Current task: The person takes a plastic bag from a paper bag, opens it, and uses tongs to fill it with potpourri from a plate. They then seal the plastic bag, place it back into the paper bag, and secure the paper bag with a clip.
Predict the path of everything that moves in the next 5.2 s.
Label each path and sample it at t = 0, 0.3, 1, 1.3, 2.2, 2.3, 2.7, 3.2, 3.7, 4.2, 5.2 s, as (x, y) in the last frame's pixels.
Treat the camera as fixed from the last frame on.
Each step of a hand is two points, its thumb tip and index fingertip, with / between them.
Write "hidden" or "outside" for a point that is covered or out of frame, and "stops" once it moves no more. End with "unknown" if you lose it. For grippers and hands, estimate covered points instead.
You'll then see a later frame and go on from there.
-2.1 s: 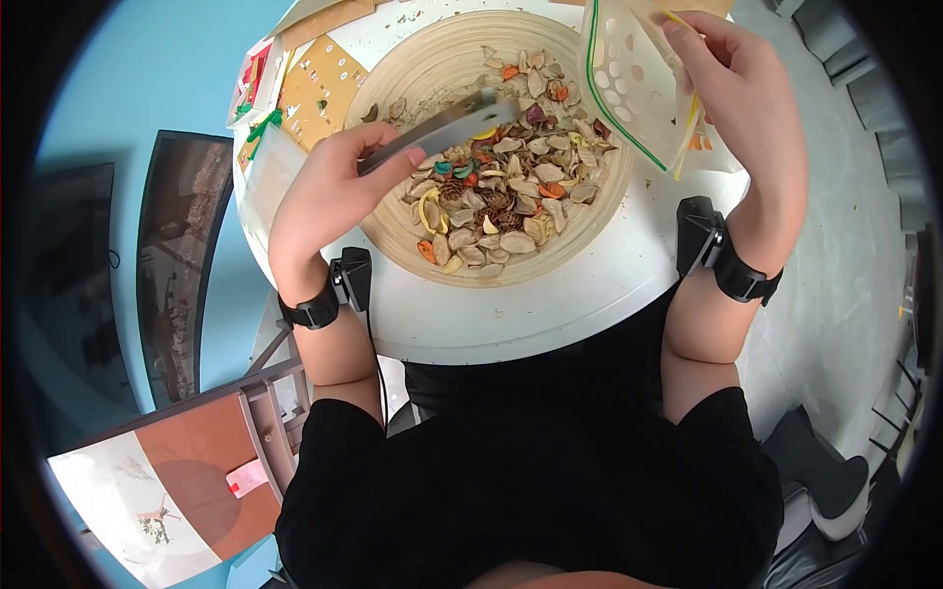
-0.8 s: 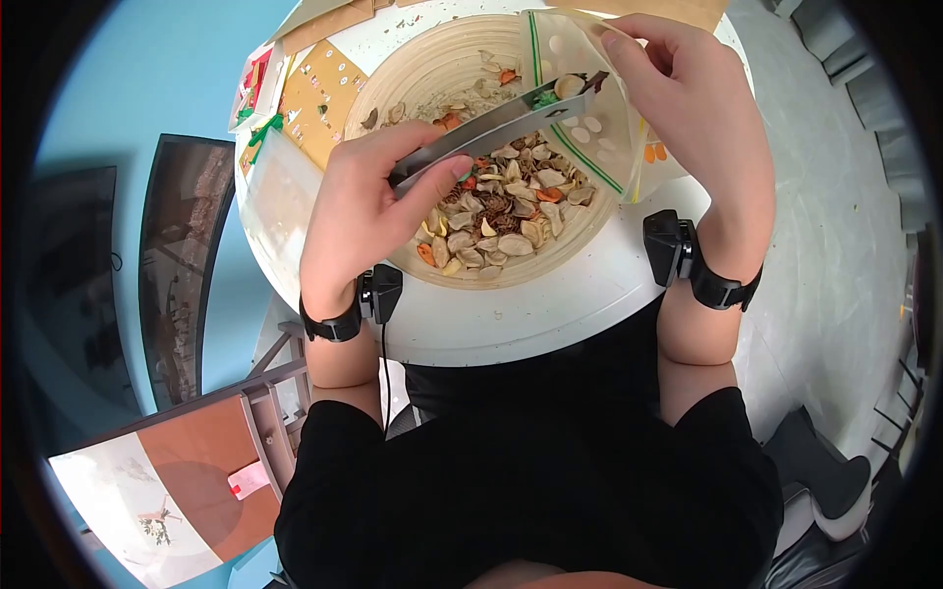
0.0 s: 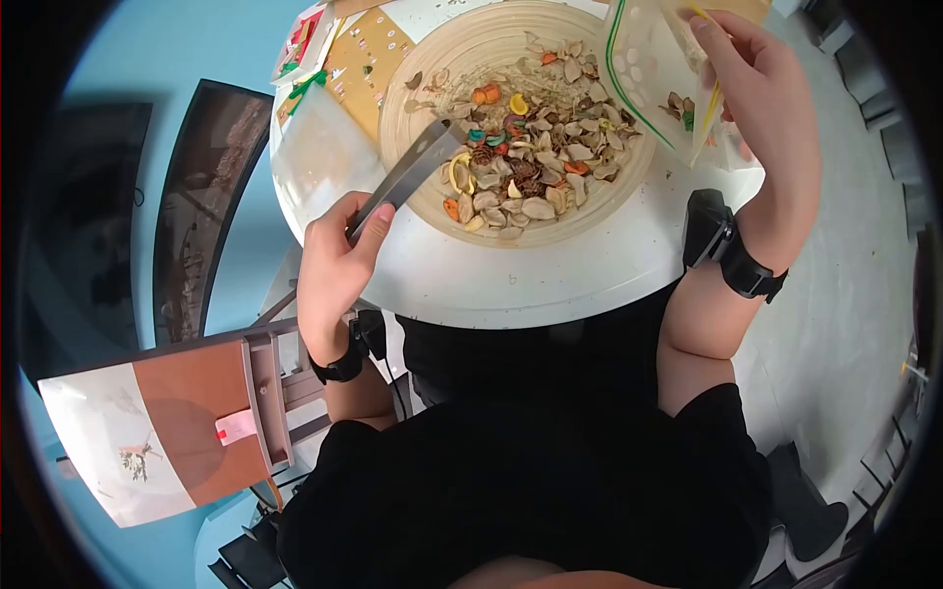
metal tongs: (407, 177) (499, 205) (469, 189) (475, 172) (534, 96) (484, 106) (492, 145) (491, 146) (522, 92) (434, 122) (469, 123)
clear zip bag with green and yellow seal: (663, 81) (668, 87) (670, 94) (671, 95) (684, 95) (684, 96) (680, 99) (675, 95) (676, 96) (688, 92) (681, 89)
left hand: (389, 207)/(381, 209) (469, 241)/(449, 217) (455, 227)/(427, 219) (462, 206)/(435, 206) (512, 144)/(490, 135) (471, 155)/(453, 152) (479, 185)/(448, 176) (479, 172)/(460, 175) (499, 136)/(483, 128) (426, 153)/(408, 158) (454, 152)/(436, 160)
right hand: (701, 20)/(695, 37) (707, 24)/(699, 43) (715, 30)/(707, 52) (714, 29)/(706, 51) (732, 33)/(721, 49) (733, 37)/(722, 51) (729, 36)/(724, 59) (722, 36)/(720, 65) (722, 32)/(713, 42) (741, 40)/(730, 70) (731, 31)/(725, 64)

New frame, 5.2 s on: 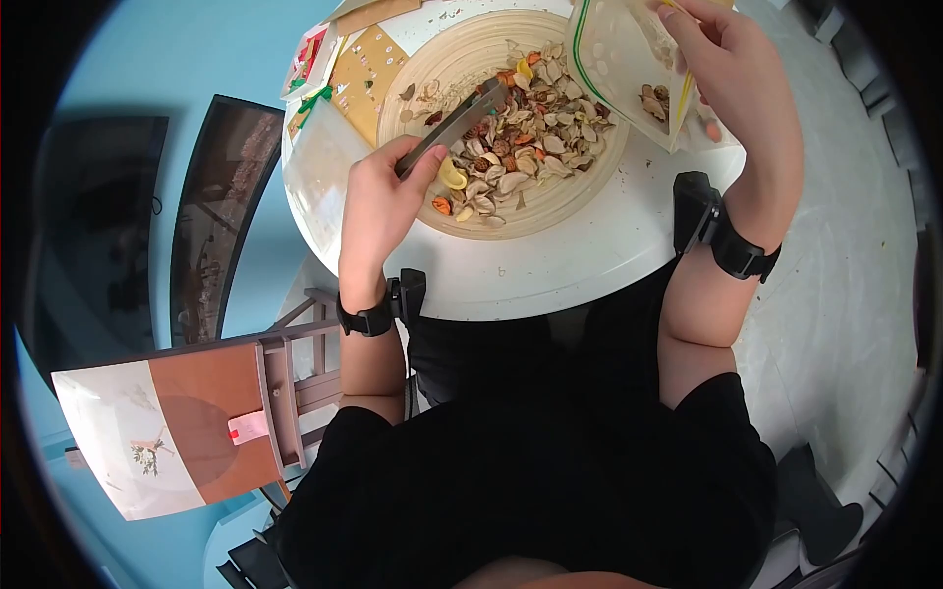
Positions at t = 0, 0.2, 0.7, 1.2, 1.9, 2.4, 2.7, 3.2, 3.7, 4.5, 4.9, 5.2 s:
metal tongs: (452, 127) (441, 98) (537, 57) (396, 157) (457, 159) (455, 154) (455, 109) (459, 103) (458, 185) (455, 117) (478, 77) (377, 145)
left hand: (439, 153)/(425, 162) (429, 132)/(419, 138) (519, 92)/(499, 87) (389, 186)/(384, 198) (448, 193)/(429, 192) (444, 181)/(431, 193) (437, 150)/(429, 158) (445, 152)/(435, 153) (445, 219)/(426, 208) (435, 159)/(428, 159) (461, 121)/(448, 115) (375, 169)/(363, 179)
right hand: (670, 6)/(674, 41) (663, 6)/(666, 33) (675, 10)/(677, 36) (673, 10)/(677, 42) (658, 4)/(663, 45) (662, 8)/(664, 43) (662, 8)/(662, 41) (672, 8)/(669, 38) (656, 8)/(652, 41) (661, 9)/(659, 44) (675, 10)/(668, 36) (675, 13)/(666, 46)

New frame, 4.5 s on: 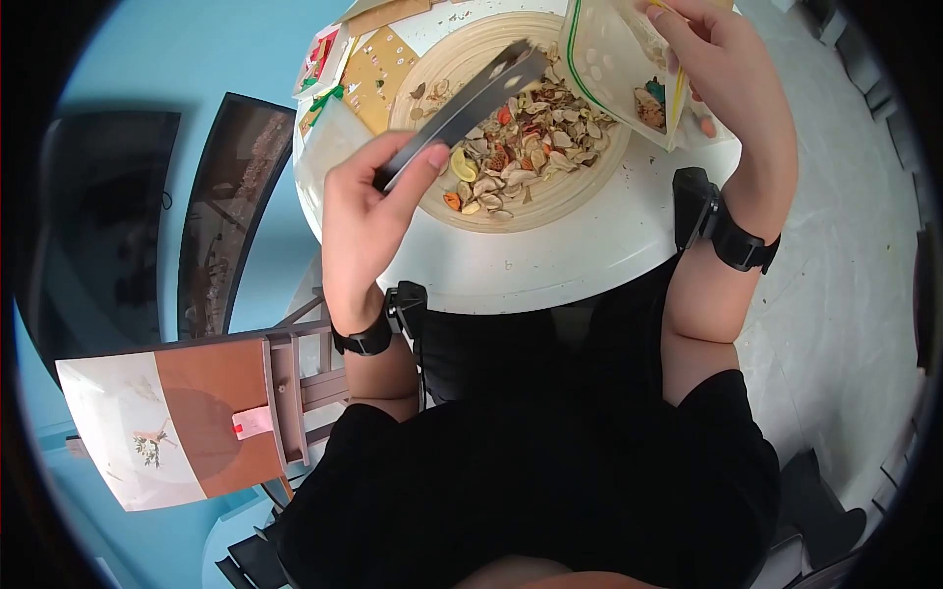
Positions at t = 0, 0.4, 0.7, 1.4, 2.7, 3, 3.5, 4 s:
metal tongs: (463, 112) (485, 73) (387, 141) (473, 138) (475, 121) (505, 72) (517, 168) (442, 186)
left hand: (444, 151)/(437, 152) (469, 115)/(456, 110) (385, 164)/(373, 174) (463, 164)/(449, 172) (461, 149)/(453, 153) (485, 117)/(470, 115) (500, 210)/(477, 188) (432, 226)/(417, 208)

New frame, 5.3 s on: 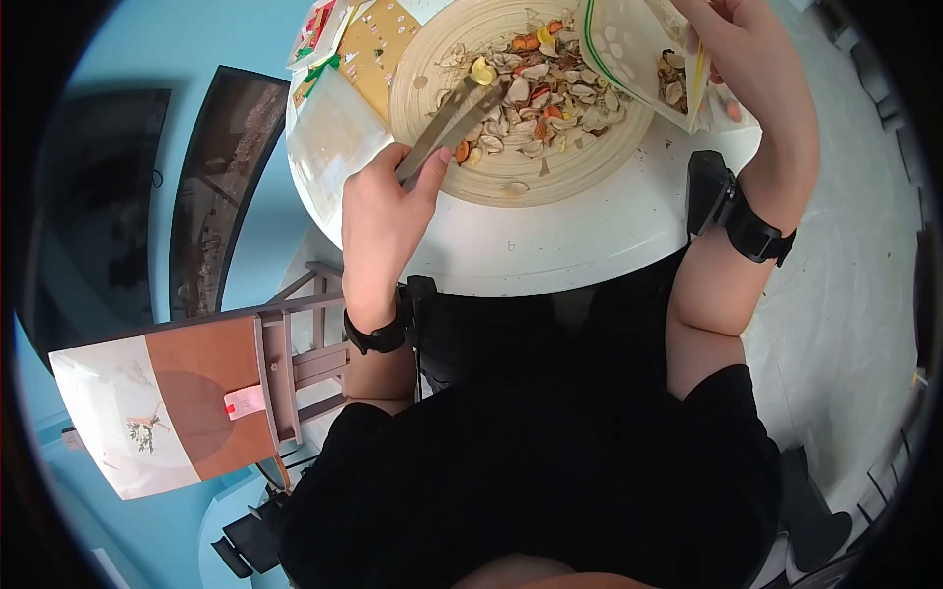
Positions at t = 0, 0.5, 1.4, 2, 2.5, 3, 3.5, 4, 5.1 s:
metal tongs: (451, 127) (461, 111) (452, 94) (470, 130) (484, 123) (523, 59) (473, 81) (527, 105) (487, 35)
clear zip bag with green and yellow seal: (642, 56) (647, 54) (645, 51) (652, 51) (649, 51) (652, 52) (663, 50) (656, 55) (695, 43)
left hand: (444, 155)/(418, 168) (457, 136)/(430, 152) (426, 145)/(423, 164) (456, 156)/(437, 178) (474, 150)/(451, 163) (502, 92)/(479, 109) (464, 97)/(448, 128) (514, 131)/(485, 142) (479, 68)/(450, 90)
right hand: outside/(669, 9) outside/(675, 10) outside/(673, 10) outside/(680, 10) outside/(678, 11) outside/(681, 11) outside/(696, 12) outside/(690, 17) outside

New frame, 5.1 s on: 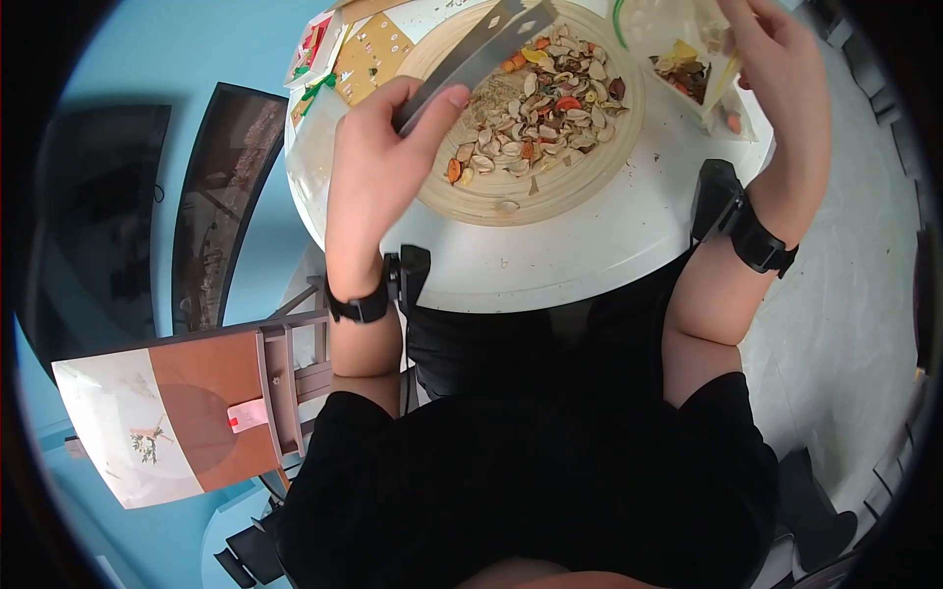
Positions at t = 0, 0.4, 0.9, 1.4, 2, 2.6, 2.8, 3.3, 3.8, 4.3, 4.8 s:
metal tongs: (471, 59) (507, 71) (536, 68) (496, 139) (495, 141) (503, 65) (529, 56) (439, 159) (482, 163) (470, 118) (548, 61)
clear zip bag with green and yellow seal: (678, 56) (679, 56) (672, 58) (667, 62) (655, 60) (652, 58) (658, 61) (649, 58) (648, 58) (650, 57) (665, 65)
left hand: (465, 93)/(439, 114) (494, 90)/(463, 111) (519, 90)/(482, 87) (479, 169)/(451, 166) (482, 168)/(454, 177) (486, 105)/(465, 117) (508, 93)/(484, 105) (429, 184)/(410, 213) (471, 193)/(446, 195) (458, 156)/(438, 173) (529, 98)/(498, 112)
right hand: outside/(710, 6) outside/(713, 0) outside/(712, 11) outside/(702, 13) outside/(690, 23) outside/(688, 20) outside/(692, 21) outside/(690, 21) outside/(687, 22) outside/(691, 24) outside/(693, 17)

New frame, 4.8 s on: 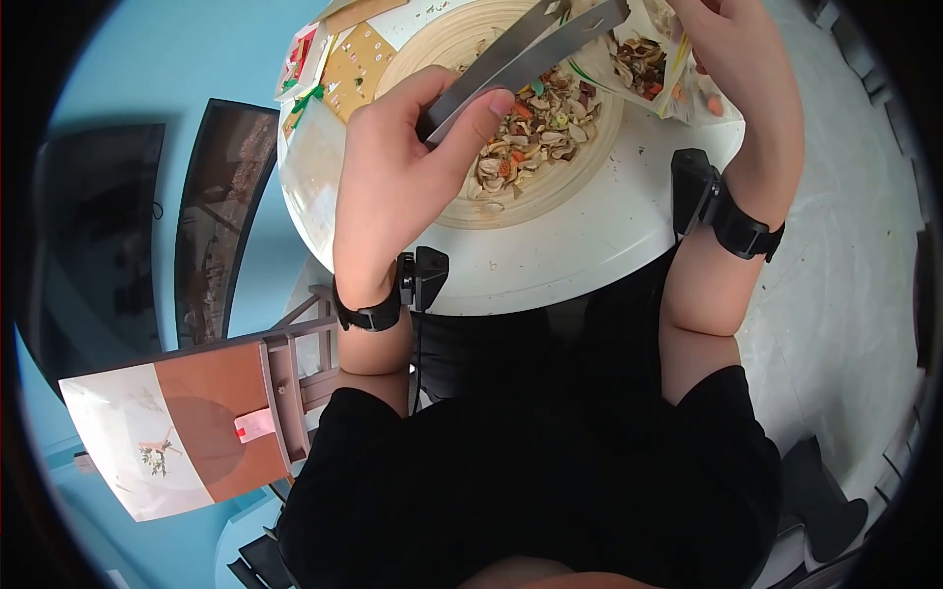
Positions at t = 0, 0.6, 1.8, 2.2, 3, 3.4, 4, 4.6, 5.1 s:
metal tongs: (516, 62) (423, 119) (449, 107) (483, 83) (494, 122) (457, 84) (420, 102) (501, 74) (402, 154)
clear zip bag with green and yellow seal: (637, 56) (618, 50) (621, 48) (625, 50) (623, 50) (621, 51) (628, 53) (649, 48) (638, 50)
left hand: (498, 101)/(471, 117) (418, 142)/(406, 174) (440, 142)/(428, 162) (469, 128)/(446, 143) (482, 150)/(463, 162) (449, 124)/(438, 143) (416, 123)/(397, 150) (493, 102)/(459, 102) (390, 182)/(371, 198)
right hand: outside/(663, 4) outside/(657, 9) outside/(664, 9) outside/(664, 7) outside/(664, 12) outside/(657, 8) outside/(659, 3) outside outside

